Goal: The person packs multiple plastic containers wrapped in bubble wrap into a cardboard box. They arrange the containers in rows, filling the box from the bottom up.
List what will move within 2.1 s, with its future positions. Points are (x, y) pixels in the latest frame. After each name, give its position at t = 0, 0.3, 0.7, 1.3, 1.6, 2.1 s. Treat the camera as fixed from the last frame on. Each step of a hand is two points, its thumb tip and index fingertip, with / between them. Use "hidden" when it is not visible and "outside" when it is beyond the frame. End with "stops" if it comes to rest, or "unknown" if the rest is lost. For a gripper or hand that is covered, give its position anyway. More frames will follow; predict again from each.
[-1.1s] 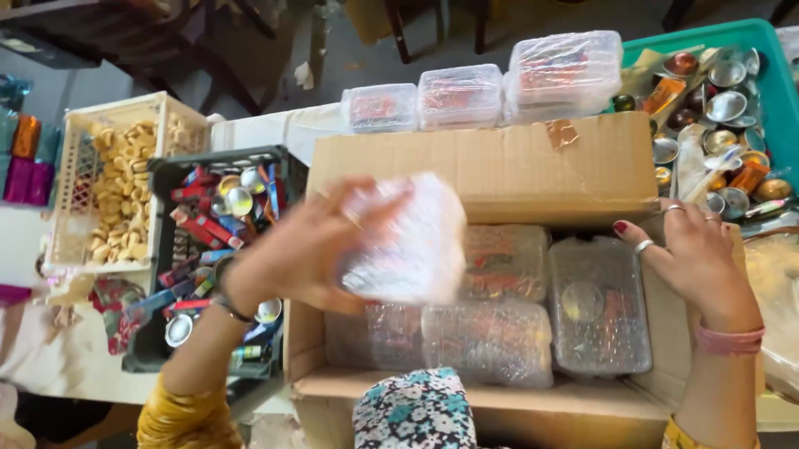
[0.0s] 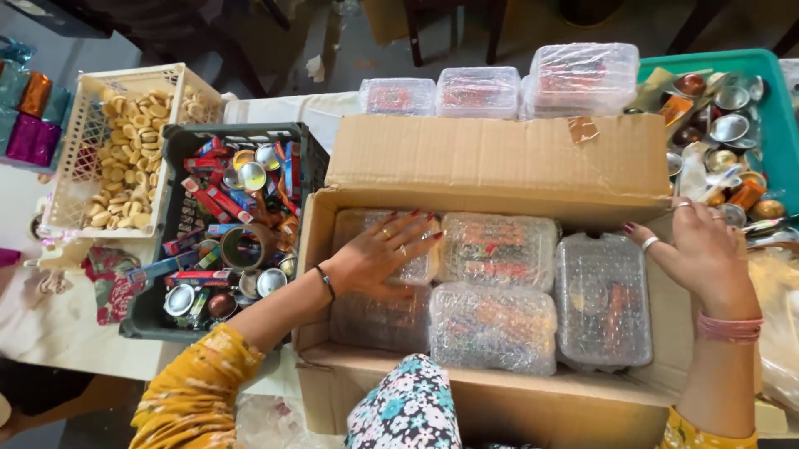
bubble-wrapped clear plastic container: (478, 92) (478, 92) (478, 92) outside (550, 201) (506, 246)
left hand: (413, 300)/(435, 236) (453, 153)/(453, 67) (466, 103)/(482, 29) (466, 36)/outside (521, 283)/(559, 157) (524, 293)/(543, 236)
right hand: (628, 233)/(674, 203) (624, 238)/(669, 204) (632, 242)/(673, 206) (634, 233)/(679, 195) (625, 225)/(672, 190) (622, 216)/(672, 184)

